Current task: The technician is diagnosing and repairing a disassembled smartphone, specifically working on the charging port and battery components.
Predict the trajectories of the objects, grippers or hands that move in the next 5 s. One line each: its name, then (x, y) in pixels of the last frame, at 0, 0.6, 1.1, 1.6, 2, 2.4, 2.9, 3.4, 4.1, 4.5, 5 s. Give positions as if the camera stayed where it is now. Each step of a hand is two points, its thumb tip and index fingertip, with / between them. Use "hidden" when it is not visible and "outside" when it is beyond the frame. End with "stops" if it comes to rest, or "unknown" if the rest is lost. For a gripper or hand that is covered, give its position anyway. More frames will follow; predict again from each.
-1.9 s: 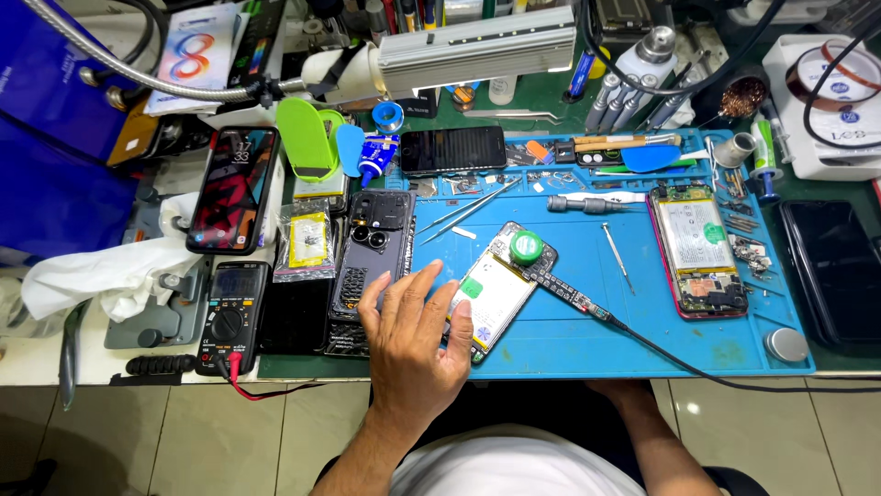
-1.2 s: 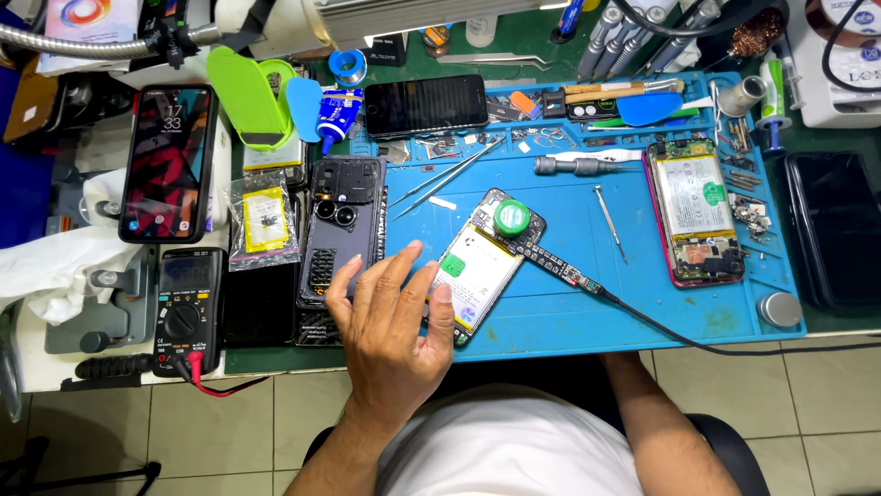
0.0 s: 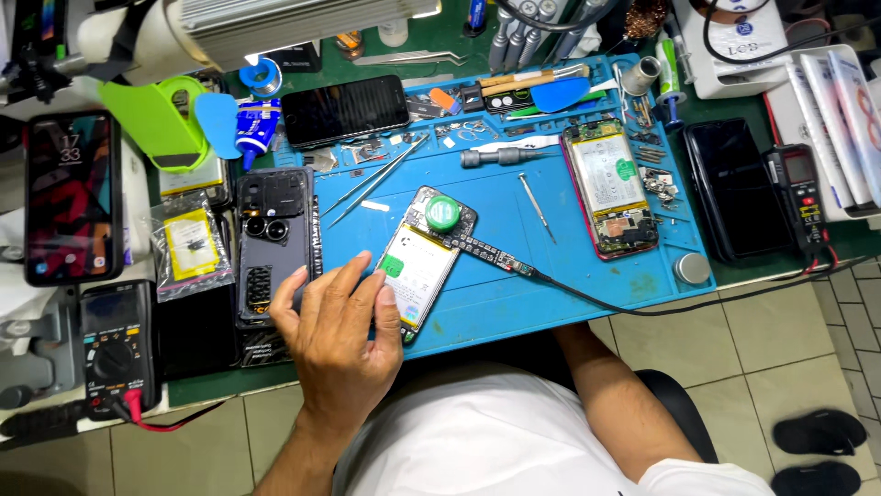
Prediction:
left hand: (383, 287)/(382, 278) (378, 292)/(377, 285) (386, 295)/(387, 275) (315, 302)/(353, 289) (319, 304)/(355, 292) (376, 314)/(390, 298) (377, 312)/(396, 303) (383, 318)/(396, 306) (362, 322)/(377, 307) (275, 286)/(259, 278) (302, 273)/(291, 302)
right hand: (550, 342)/(550, 334) (512, 354)/(511, 347) (528, 318)/(521, 302) (425, 338)/(428, 295) (404, 350)/(409, 293) (409, 336)/(413, 287) (414, 332)/(414, 288) (418, 331)/(417, 289) (416, 332)/(410, 291) stops

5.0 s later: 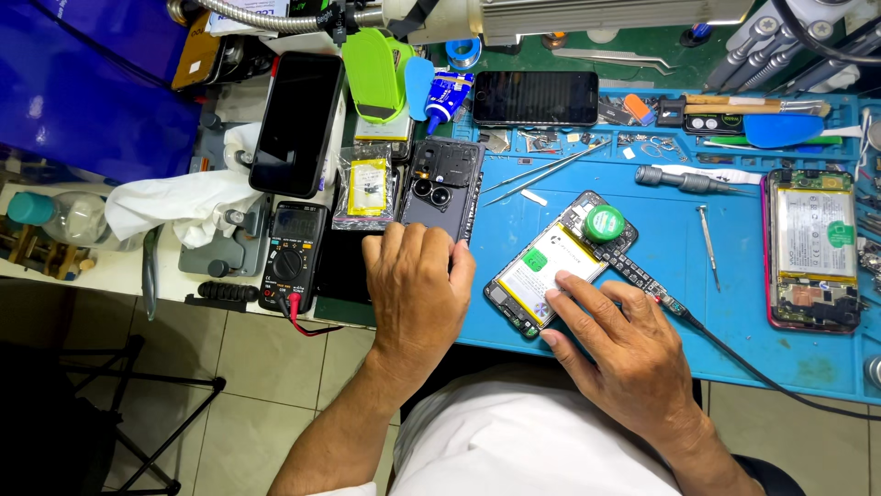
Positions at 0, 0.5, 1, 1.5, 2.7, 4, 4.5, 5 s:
black phone mid-frame: (438, 204) (438, 208) (389, 174) (496, 211) (603, 250) (579, 220) (590, 243) (600, 252)
left hand: (456, 239)/(441, 263) (464, 245)/(446, 266) (419, 221)/(402, 242) (493, 274)/(469, 292) (557, 285)/(551, 228) (559, 266)/(588, 268) (559, 285)/(580, 303) (552, 302)/(589, 270)
right hand: (548, 332)/(554, 293) (549, 332)/(556, 293) (549, 331)/(556, 294) (584, 325)/(588, 290) (704, 233)/(694, 204) (623, 228)/(647, 181) (608, 233)/(631, 183) (605, 237)/(601, 211)

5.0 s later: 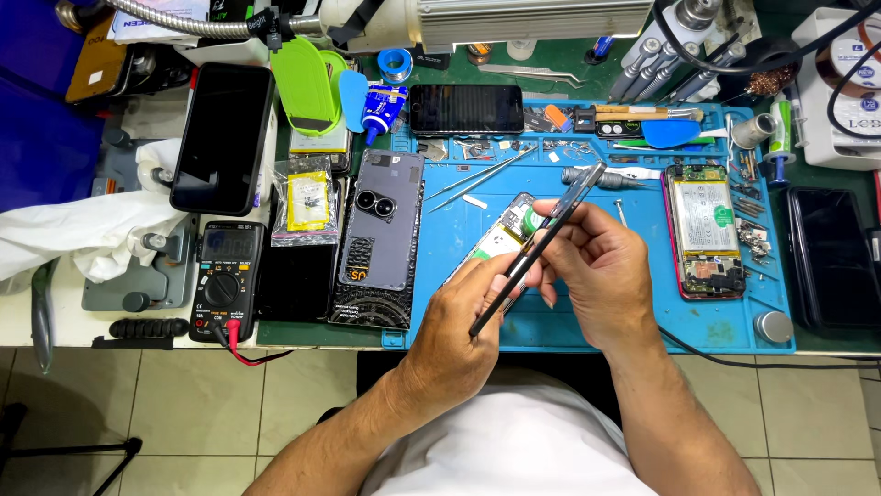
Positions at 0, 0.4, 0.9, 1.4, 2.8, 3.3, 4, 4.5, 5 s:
black phone mid-frame: (537, 248) (523, 245) (507, 232) (519, 244) (520, 255) (519, 266) (302, 216) (263, 216) (288, 208)
left hand: (500, 297)/(530, 263) (501, 288)/(520, 303) (500, 281)/(533, 274) (507, 291)/(540, 299) (521, 312)/(463, 241) (525, 316)/(485, 255) (340, 256)/(248, 220) (298, 256)/(203, 226) (316, 256)/(228, 222)
right hand: (541, 232)/(535, 209) (537, 238)/(531, 208) (551, 236)/(536, 220) (591, 206)/(572, 198) (593, 214)/(577, 217) (597, 227)/(583, 229) (545, 281)/(536, 259) (537, 286)/(529, 271) (535, 286)/(526, 273)

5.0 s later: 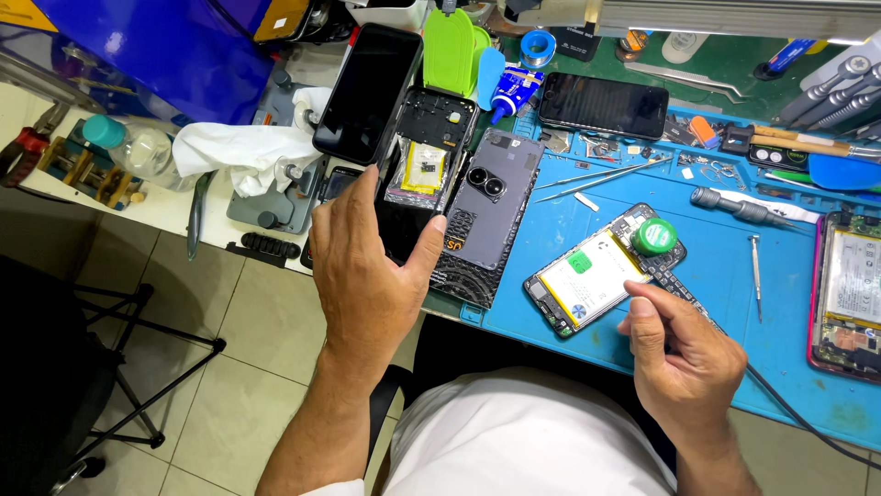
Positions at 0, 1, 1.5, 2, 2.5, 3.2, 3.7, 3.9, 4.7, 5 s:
black phone mid-frame: (424, 168) (475, 193) (433, 189) (423, 191) (465, 195) (486, 191) (492, 195) (489, 212) (483, 217) (483, 217)
gray phone back cover: (490, 198) (490, 198) (490, 198) (486, 208) (506, 230) (515, 258) (570, 263) (589, 261) (642, 257) (692, 293)
left hand: (436, 219)/(372, 170) (491, 240)/(437, 188) (458, 226)/(402, 181) (445, 234)/(387, 191) (479, 239)/(428, 193) (505, 230)/(455, 177) (513, 240)/(458, 193) (517, 258)/(462, 213) (551, 289)/(558, 281) (590, 291)/(588, 307)
right hand: (643, 304)/(633, 288) (593, 278)/(589, 263) (533, 161)/(553, 154) (505, 174)/(544, 151) (535, 183)/(547, 160) (546, 205)/(548, 185) (615, 199)/(612, 177) (645, 192)/(634, 168) (708, 206)/(720, 175) (770, 267)/(827, 218)

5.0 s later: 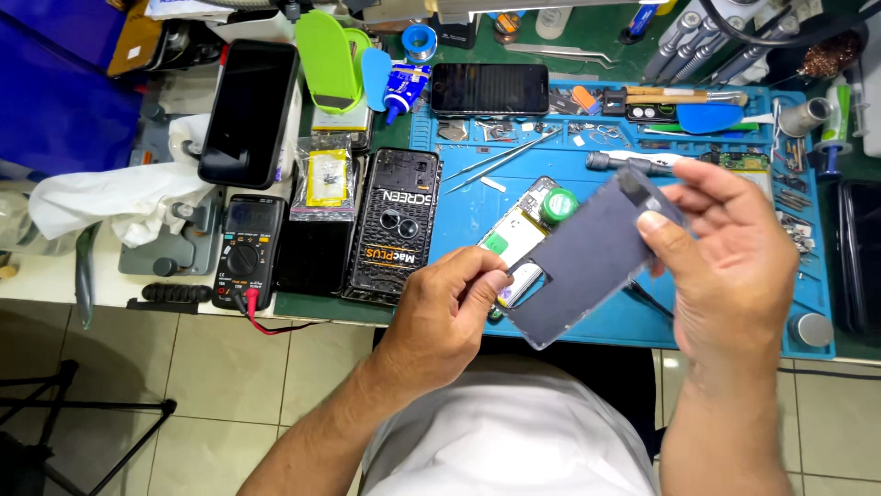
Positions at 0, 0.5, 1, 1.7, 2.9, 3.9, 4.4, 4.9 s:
gray phone back cover: (585, 258) (606, 385) (663, 339) (655, 348) (646, 337) (638, 341) (677, 361) (646, 362)
left hand: (497, 274)/(500, 290) (572, 311)/(556, 305) (605, 300)/(605, 294) (607, 293)/(602, 316) (608, 317)/(603, 329) (592, 314)/(585, 322) (552, 273)/(546, 304) (479, 204)/(472, 213)
right hand: (647, 219)/(685, 165) (587, 371)/(580, 379) (668, 327)/(663, 318) (645, 324)/(622, 310) (632, 350)/(623, 322) (632, 350)/(621, 320) (669, 324)/(631, 313) (635, 323)/(603, 319)

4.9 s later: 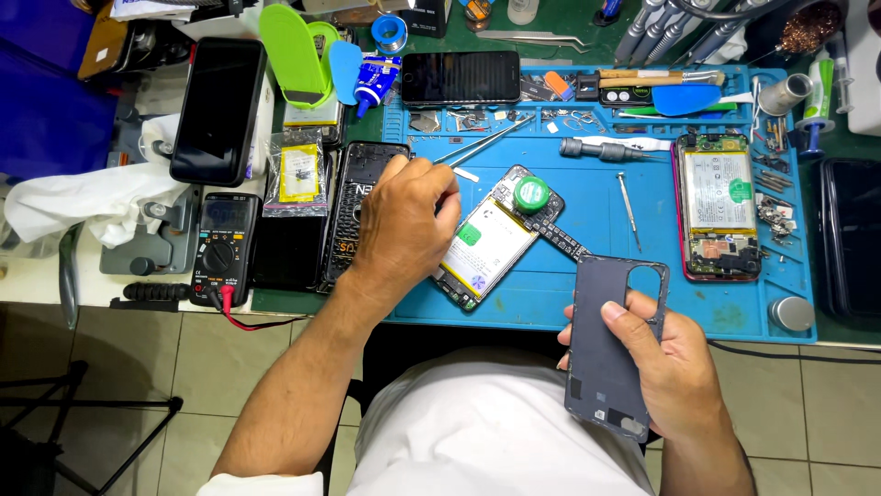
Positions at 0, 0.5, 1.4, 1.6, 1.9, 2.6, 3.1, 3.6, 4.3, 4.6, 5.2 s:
gray phone back cover: (615, 347) (609, 345) (599, 357) (597, 358) (600, 355) (582, 359) (582, 362) (577, 360) (563, 343) (567, 348) (595, 356)
left hand: (450, 193)/(444, 203) (451, 179)/(444, 187) (548, 277)/(550, 289) (542, 282)/(544, 292) (527, 282)/(544, 284) (524, 293)/(531, 300) (520, 291)/(530, 297) (526, 295)/(531, 298) (519, 296)/(519, 298) (517, 292)/(509, 295) (460, 220)/(449, 233)
right hand: (609, 309)/(580, 306) (603, 308)/(574, 305) (590, 323)/(559, 318) (588, 325)/(557, 323) (592, 320)/(561, 307) (572, 332)/(546, 337) (574, 329)/(545, 323) (569, 337)/(557, 356) (551, 347)/(545, 309) (567, 343)/(550, 342) (586, 319)/(552, 317)

